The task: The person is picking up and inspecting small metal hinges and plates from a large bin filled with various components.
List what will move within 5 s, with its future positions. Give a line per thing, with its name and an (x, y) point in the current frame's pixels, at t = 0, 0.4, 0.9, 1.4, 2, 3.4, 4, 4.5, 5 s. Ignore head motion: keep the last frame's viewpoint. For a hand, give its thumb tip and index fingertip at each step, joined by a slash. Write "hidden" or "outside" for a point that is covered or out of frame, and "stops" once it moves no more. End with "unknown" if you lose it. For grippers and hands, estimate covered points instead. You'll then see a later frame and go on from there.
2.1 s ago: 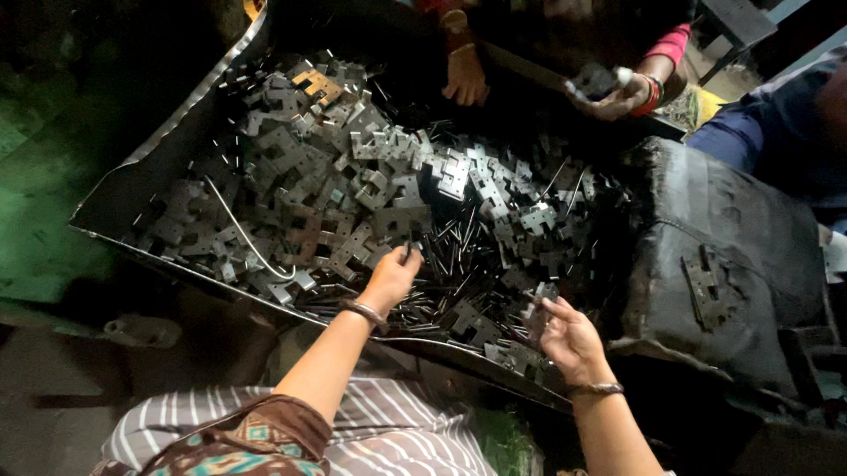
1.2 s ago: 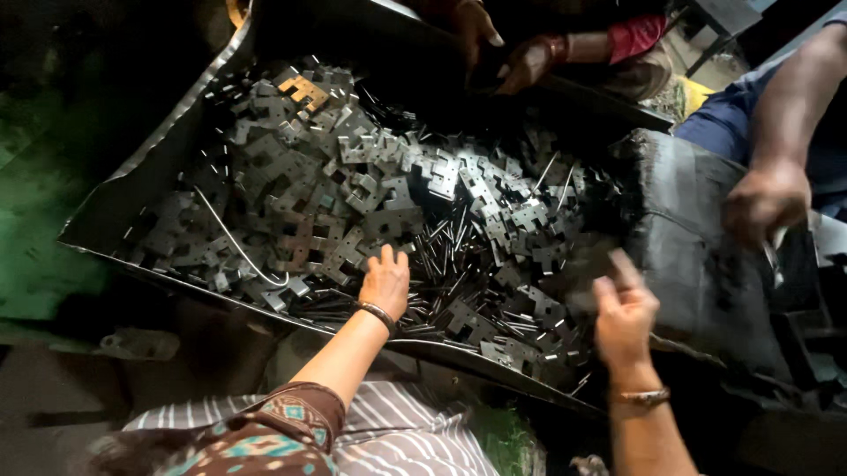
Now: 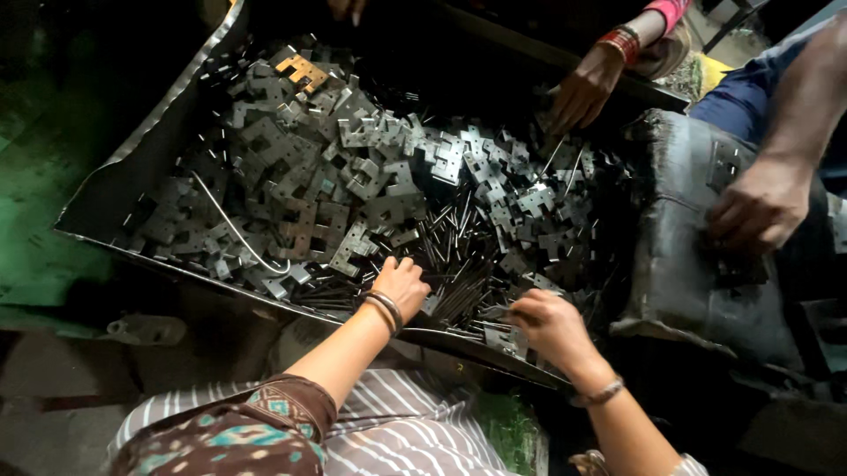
notched steel hinge leaf: hidden (387, 261) (442, 286) (617, 278) (724, 289) hidden hidden hidden hidden
notched steel hinge leaf: (519, 321) (587, 284) (455, 282) (629, 266) (740, 286) hidden hidden hidden hidden
notched steel hinge leaf: hidden hidden hidden hidden (417, 262) (456, 272) (655, 266) (723, 296) (723, 296)
notched steel hinge leaf: hidden hidden hidden hidden hidden (469, 274) (673, 262) (739, 294) (739, 294)
notched steel hinge leaf: hidden hidden hidden hidden hidden hidden hidden (379, 237) (407, 278)
left hand: (418, 291)/(418, 291) (386, 270)/(398, 268) (421, 264)/(462, 269) (378, 258)/(347, 237) (412, 296)/(414, 250) (453, 270)/(475, 268) (352, 247)/(325, 199) (384, 226)/(388, 214) (407, 274)/(404, 269)
right hand: (514, 321)/(516, 311) (599, 287)/(601, 273) (463, 307)/(469, 259) (637, 272)/(632, 257) (532, 333)/(525, 304) (465, 313)/(477, 270) (657, 281)/(671, 259) (587, 283)/(586, 274) (547, 305)/(548, 294)

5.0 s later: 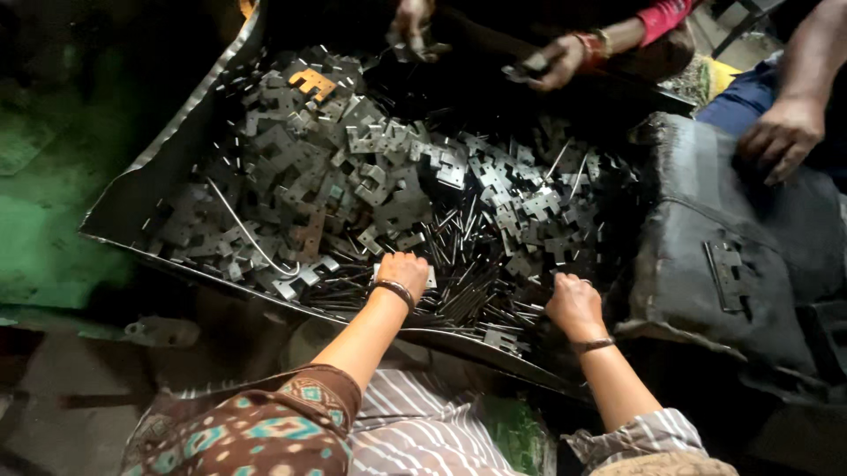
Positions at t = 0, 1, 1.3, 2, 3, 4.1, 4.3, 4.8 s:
notched steel hinge leaf: (418, 276) (427, 271) (460, 277) hidden hidden hidden hidden hidden
notched steel hinge leaf: hidden (537, 272) (468, 280) hidden hidden hidden hidden hidden
shiny steel hinge leaf: hidden hidden hidden hidden (457, 276) (402, 279) (396, 275) (396, 268)
left hand: (418, 272)/(415, 267) (444, 267)/(450, 261) (475, 272)/(474, 268) (338, 258)/(337, 260) (437, 281)/(434, 266) (397, 269)/(388, 266) (385, 270)/(382, 263) (381, 268)/(378, 267)
right hand: (558, 300)/(559, 289) (535, 304)/(540, 275) (479, 318)/(475, 290) (742, 270)/(757, 233) (568, 349)/(560, 311) (562, 320)/(563, 305) (562, 314)/(564, 305) (530, 315)/(507, 266)

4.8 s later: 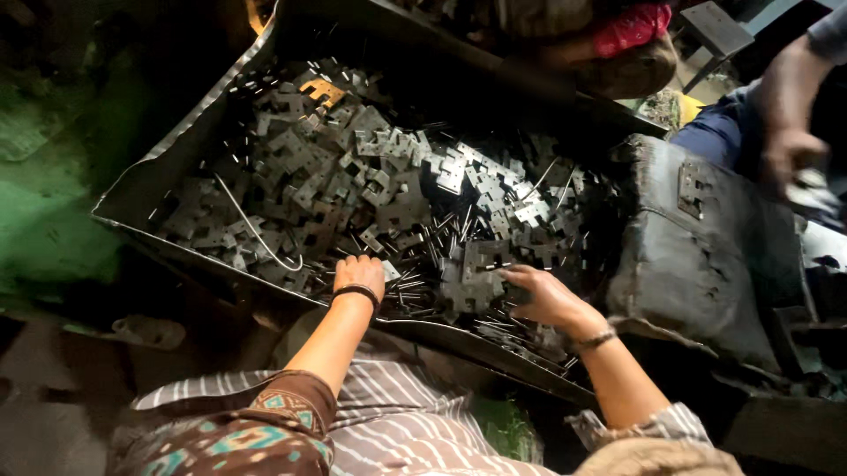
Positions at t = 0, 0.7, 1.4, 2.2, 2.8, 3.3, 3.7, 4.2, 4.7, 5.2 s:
shiny steel hinge leaf: (388, 271) (387, 258) (327, 225) (467, 274) (671, 257) (690, 285) hidden hidden hidden hidden
notched steel hinge leaf: hidden hidden (513, 302) (481, 274) (690, 266) (702, 288) hidden hidden hidden hidden
notched steel hinge leaf: hidden hidden hidden hidden hidden hidden (542, 281) (549, 294) (524, 301) (528, 311)
left hand: (373, 270)/(369, 269) (374, 262)/(373, 255) (323, 206)/(339, 204) (458, 267)/(475, 280) (433, 286)/(429, 266) (431, 252)/(417, 238) (434, 273)/(435, 268) (422, 276)/(425, 274) (420, 274)/(427, 272) (434, 243)/(432, 240)
right hand: (516, 318)/(496, 271) (481, 298)/(477, 260) (503, 317)/(500, 302) (482, 293)/(489, 258) (650, 277)/(655, 244) (500, 299)/(498, 274) (550, 274)/(551, 270) (564, 266)/(552, 278) (533, 277)/(526, 279) (541, 286)/(538, 289)

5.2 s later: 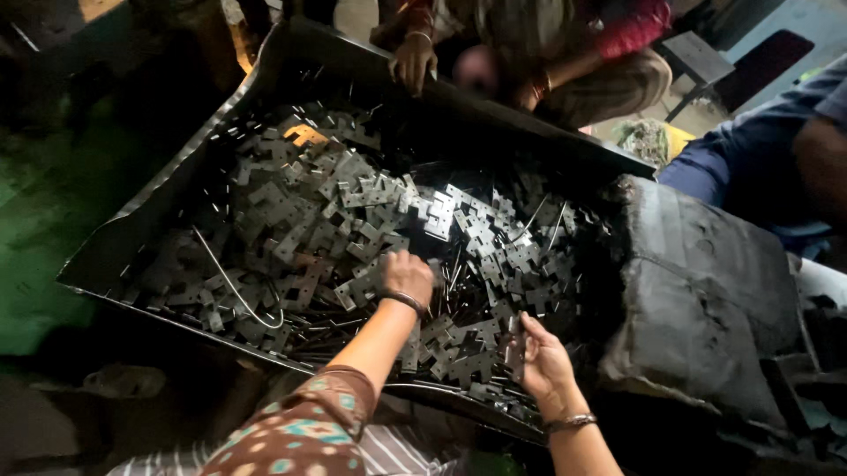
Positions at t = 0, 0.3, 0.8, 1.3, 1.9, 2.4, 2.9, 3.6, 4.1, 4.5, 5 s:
notched steel hinge leaf: (513, 346) (511, 336) (440, 321) (690, 266) (679, 300) (679, 300) hidden hidden hidden hidden hidden
notched steel hinge leaf: hidden (385, 267) (430, 313) (675, 266) (665, 303) (665, 303) hidden hidden hidden hidden hidden
notched steel hinge leaf: hidden hidden hidden hidden (404, 310) (383, 246) (403, 273) (386, 252) (388, 281) (429, 316) (686, 274)
notched steel hinge leaf: hidden hidden hidden hidden hidden (509, 340) (474, 314) (456, 322) (478, 332) (438, 337) (699, 271)
left hand: (420, 275)/(418, 272) (397, 258)/(392, 254) (425, 300)/(459, 325) (367, 274)/(365, 252) (399, 282)/(402, 282) (392, 240)/(396, 230) (401, 273)/(401, 265) (405, 273)/(403, 268) (381, 261)/(396, 259) (422, 308)/(450, 316) (387, 289)/(390, 264)
right hand: (528, 318)/(525, 321) (521, 329)/(515, 320) (443, 374)/(443, 331) (679, 277)/(686, 259) (469, 351)/(467, 330) (523, 333)/(523, 326) (481, 336)/(479, 309) (469, 350)/(467, 321) (491, 340)/(484, 324) (441, 370)/(445, 325) (693, 292)/(703, 275)

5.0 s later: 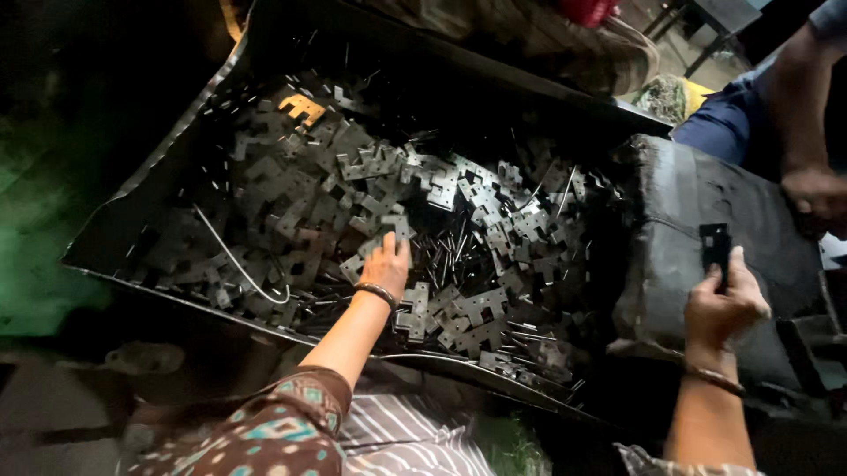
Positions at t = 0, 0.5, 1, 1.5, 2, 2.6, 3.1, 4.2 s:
notched steel hinge leaf: (708, 251) (678, 285) (678, 285) hidden hidden hidden hidden hidden
notched steel hinge leaf: (723, 249) (692, 284) (692, 284) hidden hidden hidden hidden hidden
shiny steel hinge leaf: (396, 231) (432, 240) (429, 247) (388, 238) (451, 296) (447, 309) (471, 313) (697, 284)
notched steel hinge leaf: hidden hidden (530, 293) (553, 282) (462, 294) (481, 275) (486, 310) (712, 285)
left hand: (398, 265)/(401, 240) (412, 238)/(411, 232) (436, 254)/(424, 243) (387, 241)/(387, 236) (435, 268)/(467, 283) (392, 261)/(458, 269) (447, 277)/(469, 306) (306, 241)/(305, 218)
right hand: (715, 270)/(726, 253) (461, 326)/(431, 304) (537, 311)/(536, 269) (556, 293)/(542, 275) (463, 330)/(465, 285) (509, 307)/(496, 268) (495, 329)/(492, 293) (423, 321)/(394, 302)

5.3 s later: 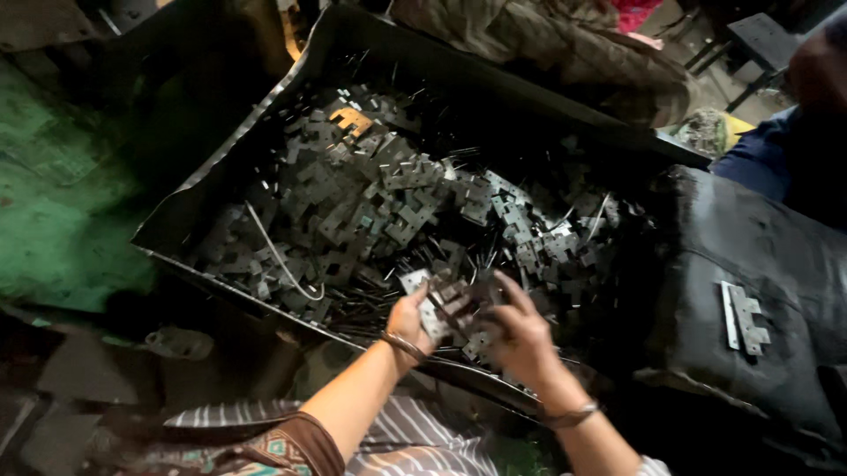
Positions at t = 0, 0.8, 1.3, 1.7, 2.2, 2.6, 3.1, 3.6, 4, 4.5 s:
notched steel hinge leaf: (427, 304) (789, 311) (766, 317) (766, 317) (766, 317) (766, 317) hidden hidden hidden hidden
notched steel hinge leaf: (484, 294) (809, 311) (780, 319) (780, 319) (780, 319) (780, 319) hidden hidden hidden hidden
notched steel hinge leaf: hidden hidden (384, 258) (430, 305) (427, 287) (437, 317) (488, 320) (772, 329) (737, 332) (737, 332)
notched steel hinge leaf: hidden hidden hidden hidden (558, 325) (502, 306) (509, 314) (793, 336) (754, 335) (754, 335)
notched steel hinge leaf: hidden hidden hidden hidden hidden hidden hidden (401, 274) (452, 328) (387, 267)
left hand: (427, 280)/(447, 277) (445, 287)/(449, 266) (327, 224)/(357, 219) (420, 305)/(417, 299) (436, 290)/(432, 281) (422, 283)/(434, 278) (483, 303)/(477, 300) (390, 289)/(398, 273) (435, 320)/(452, 301) (389, 289)/(381, 252)
right hand: (489, 325)/(488, 308) (794, 338)/(801, 302) (546, 333)/(545, 298) (489, 348)/(483, 316) (576, 326)/(562, 323) (509, 330)/(524, 284) (522, 341)/(521, 308) (736, 344)/(762, 311) (571, 333)/(569, 312) (503, 352)/(483, 322)

